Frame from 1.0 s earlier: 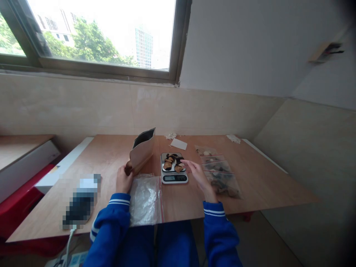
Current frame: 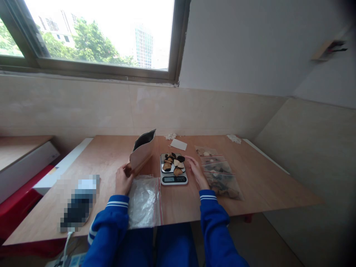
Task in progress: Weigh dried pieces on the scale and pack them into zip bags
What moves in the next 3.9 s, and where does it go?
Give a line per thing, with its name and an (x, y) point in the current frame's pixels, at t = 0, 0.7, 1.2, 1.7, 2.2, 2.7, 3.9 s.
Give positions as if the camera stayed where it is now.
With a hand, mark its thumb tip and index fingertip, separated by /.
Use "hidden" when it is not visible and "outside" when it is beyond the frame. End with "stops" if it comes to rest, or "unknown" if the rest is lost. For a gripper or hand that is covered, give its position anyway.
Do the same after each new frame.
right hand: (188, 159)/(185, 157) (178, 178)/(178, 167) (174, 171)/(173, 170) (170, 156)/(168, 155) (164, 154)/(162, 155) (165, 153)/(162, 154) (169, 149)/(167, 147)

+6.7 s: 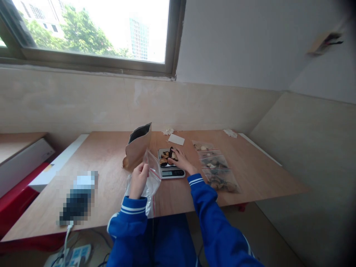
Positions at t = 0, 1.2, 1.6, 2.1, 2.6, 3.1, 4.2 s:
clear zip bag with red seal: (149, 175) (157, 172) (155, 168) stops
bunch of tan and dark dried pieces: (169, 156) (164, 158) (164, 161) (167, 157) (170, 155) (174, 150) (159, 161)
left hand: (148, 165)/(146, 173) (155, 167)/(154, 176) (154, 168)/(154, 175) (151, 167)/(151, 176) stops
right hand: (169, 159)/(171, 149) (160, 151)/(160, 154) (164, 152)/(161, 159) (161, 161)/(163, 155) (168, 156)/(167, 154) (174, 148)/(174, 148) (156, 158)/(155, 157)

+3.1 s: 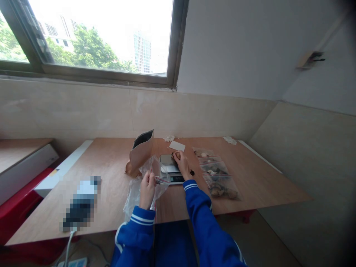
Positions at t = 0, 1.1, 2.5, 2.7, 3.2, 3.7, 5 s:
clear zip bag with red seal: (156, 174) (156, 176) (157, 176) (159, 176) (158, 177) (156, 176) (163, 181)
bunch of tan and dark dried pieces: (176, 156) (162, 166) (155, 172) (158, 172) (157, 174) (155, 172) (163, 185)
left hand: (154, 172)/(154, 181) (154, 172)/(154, 181) (150, 173)/(148, 181) (152, 174)/(151, 183) (152, 175)/(152, 185) (148, 174)/(147, 183) (148, 171)/(151, 173)
right hand: (175, 154)/(175, 155) (158, 163)/(157, 163) (175, 153)/(173, 160) (168, 147)/(166, 158) (156, 154)/(160, 164) (164, 159)/(163, 158) (175, 175)/(172, 168)

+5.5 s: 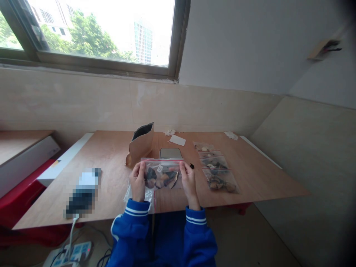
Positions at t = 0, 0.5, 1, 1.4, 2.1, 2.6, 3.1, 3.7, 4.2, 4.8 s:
left hand: (144, 163)/(147, 165) (140, 163)/(143, 164) (144, 164)/(147, 166) (143, 164)/(146, 166) (150, 166)/(149, 167) (150, 165)/(150, 167) (152, 165)/(153, 167) stops

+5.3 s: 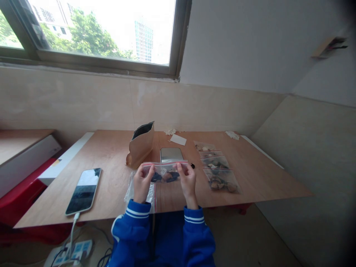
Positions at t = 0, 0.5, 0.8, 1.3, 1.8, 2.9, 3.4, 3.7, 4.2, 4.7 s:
left hand: (155, 166)/(154, 167) (156, 168)/(155, 168) (156, 168)/(155, 168) (158, 169)/(158, 168) (159, 169)/(159, 170) (164, 172)/(162, 173) (165, 172)/(165, 171) (165, 172)/(164, 173) (160, 169)/(161, 169) (144, 164)/(159, 171)
right hand: (178, 164)/(176, 166) (176, 165)/(174, 165) (173, 166)/(172, 166) (172, 167)/(170, 167) (173, 168)/(172, 168) (169, 170)/(167, 171) (166, 170)/(166, 171) (167, 169)/(167, 171) (172, 164)/(169, 170) (182, 163)/(174, 169)

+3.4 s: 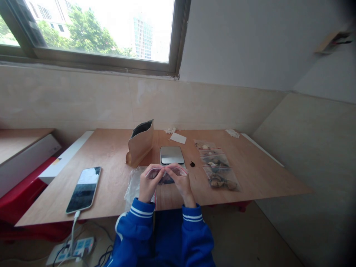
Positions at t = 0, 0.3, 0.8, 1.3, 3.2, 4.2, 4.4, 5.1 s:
kraft paper pouch with red label: (141, 144) (141, 144) (141, 144) (141, 144) hidden (149, 154) (149, 155) (149, 157)
clear zip bag with red seal: (165, 176) (165, 175) (164, 174) (164, 175) (195, 150) stops
bunch of tan and dark dried pieces: (166, 179) (166, 178) (165, 177) (164, 179) (194, 151) stops
left hand: (165, 170)/(164, 170) (165, 170)/(164, 171) (160, 168)/(161, 168) (143, 163)/(159, 170) unknown
right hand: (166, 168)/(166, 169) (167, 168)/(166, 169) (171, 163)/(169, 168) (182, 161)/(174, 167) (195, 165)/(189, 164) (168, 148)/(168, 155) (160, 155)/(160, 161) (158, 161)/(152, 163)

